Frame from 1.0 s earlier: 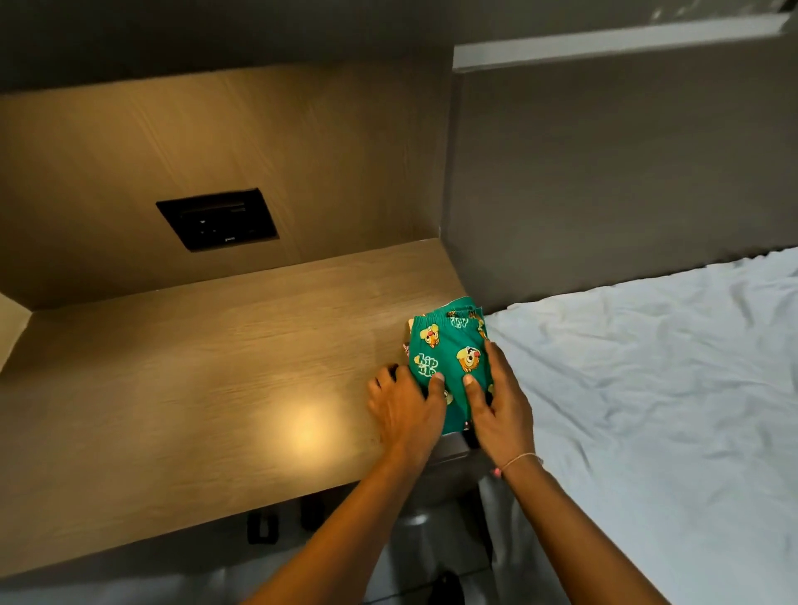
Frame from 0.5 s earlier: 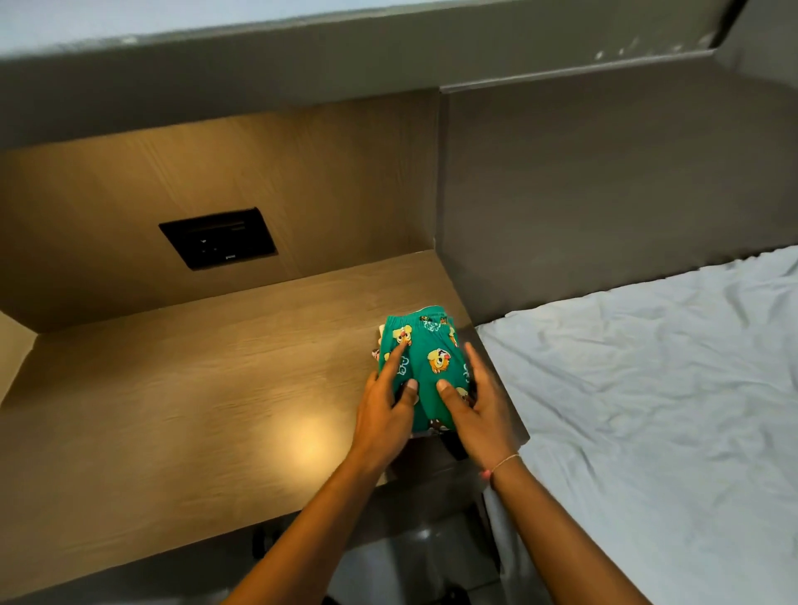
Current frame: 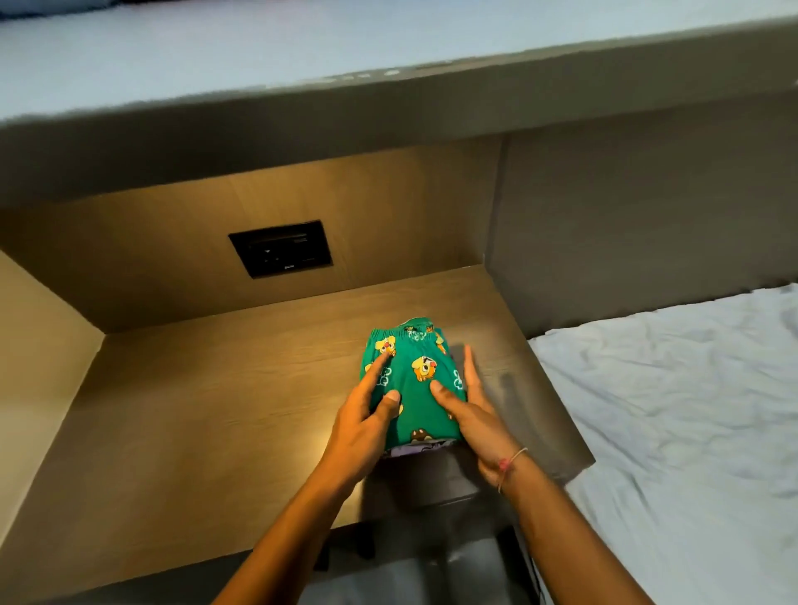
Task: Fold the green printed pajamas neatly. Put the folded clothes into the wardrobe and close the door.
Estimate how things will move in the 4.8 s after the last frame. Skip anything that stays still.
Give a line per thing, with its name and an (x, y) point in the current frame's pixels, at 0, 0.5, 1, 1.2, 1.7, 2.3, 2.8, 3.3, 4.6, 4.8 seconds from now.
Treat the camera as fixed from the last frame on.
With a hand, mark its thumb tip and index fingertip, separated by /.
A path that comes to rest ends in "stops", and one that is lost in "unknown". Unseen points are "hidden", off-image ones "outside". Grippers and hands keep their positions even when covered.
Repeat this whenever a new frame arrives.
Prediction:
folded green printed pajamas: (414, 384) (319, 439) (335, 449) (352, 453) outside outside outside outside stops
left hand: (394, 391)/(389, 353) (295, 460)/(287, 418) (302, 485)/(288, 429) (290, 537)/(264, 443) unknown
right hand: (431, 388)/(464, 346) (334, 440)/(336, 395) (357, 470)/(357, 410) (393, 540)/(397, 428) unknown

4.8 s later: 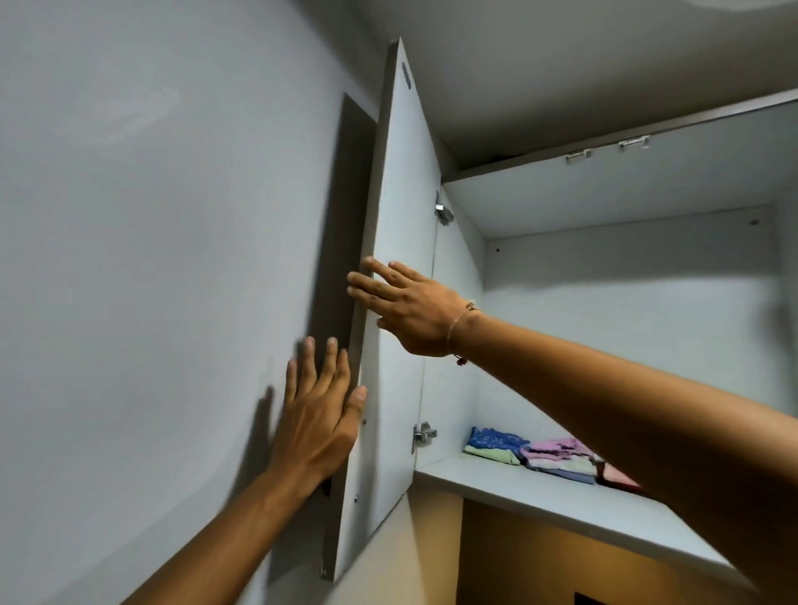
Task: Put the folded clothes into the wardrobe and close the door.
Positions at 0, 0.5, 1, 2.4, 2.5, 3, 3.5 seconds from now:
brown wooden wardrobe door: (389, 322) (495, 331) (495, 326) stops
brown wooden wardrobe door: outside outside outside outside outside (770, 338) (772, 321)
left hand: (360, 386)/(343, 342) (539, 431)/(533, 397) (530, 451)/(529, 413) outside outside (569, 408)/(558, 374) (552, 421)/(543, 385)
right hand: (379, 318)/(354, 286) (597, 367)/(586, 326) (596, 386)/(595, 347) outside outside (700, 463)/(698, 412) (676, 457)/(684, 411)

